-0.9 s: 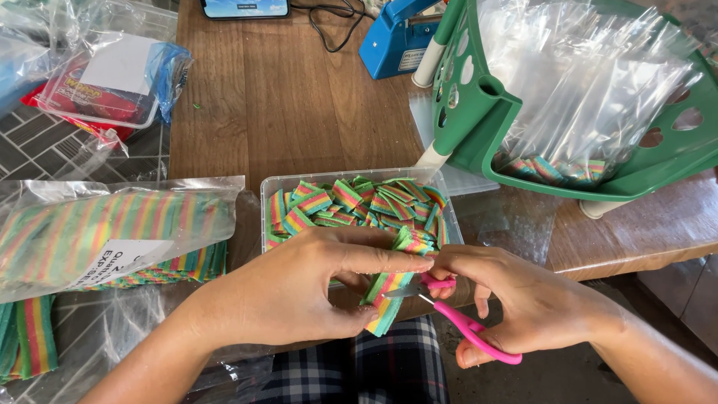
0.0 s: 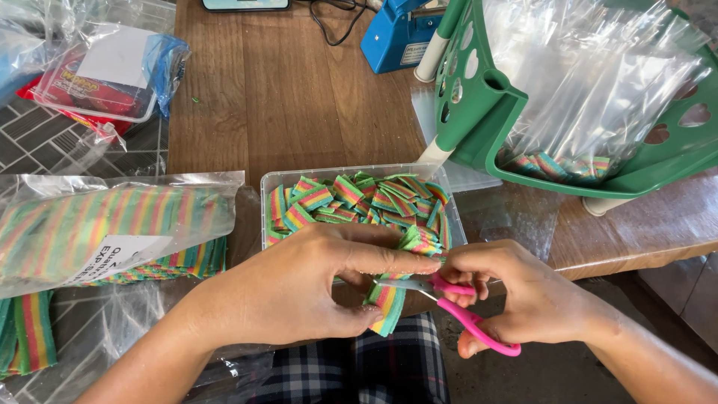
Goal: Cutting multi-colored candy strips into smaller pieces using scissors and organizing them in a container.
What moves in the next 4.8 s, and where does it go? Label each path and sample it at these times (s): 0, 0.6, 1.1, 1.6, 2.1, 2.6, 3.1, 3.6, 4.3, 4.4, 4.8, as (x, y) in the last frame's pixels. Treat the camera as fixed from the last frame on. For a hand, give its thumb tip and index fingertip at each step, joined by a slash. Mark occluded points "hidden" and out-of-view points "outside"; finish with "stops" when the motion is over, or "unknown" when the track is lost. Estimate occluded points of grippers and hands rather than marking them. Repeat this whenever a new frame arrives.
pink-handled scissors: (440, 296) (445, 285) (501, 224) (496, 219) stops
bunch of rainbow candy strips: (397, 281) (388, 257) (344, 215) hidden hidden hidden hidden hidden hidden hidden hidden
left hand: (372, 306)/(445, 271) (376, 274)/(431, 239) (316, 244)/(351, 223) (331, 244)/(349, 227) (322, 227)/(349, 215) (336, 219)/(352, 204) (356, 279)/(376, 260) (366, 261)/(362, 240) (157, 372)/(165, 350) outside/(140, 373) outside
right hand: (451, 364)/(470, 304) (443, 313)/(489, 298) (512, 260)/(527, 213) (364, 222)/(346, 184) (386, 219)/(373, 200) (392, 217)/(374, 212) (395, 214)/(377, 197) (391, 225)/(394, 217) (342, 359)/(327, 353) outside/(260, 403) outside

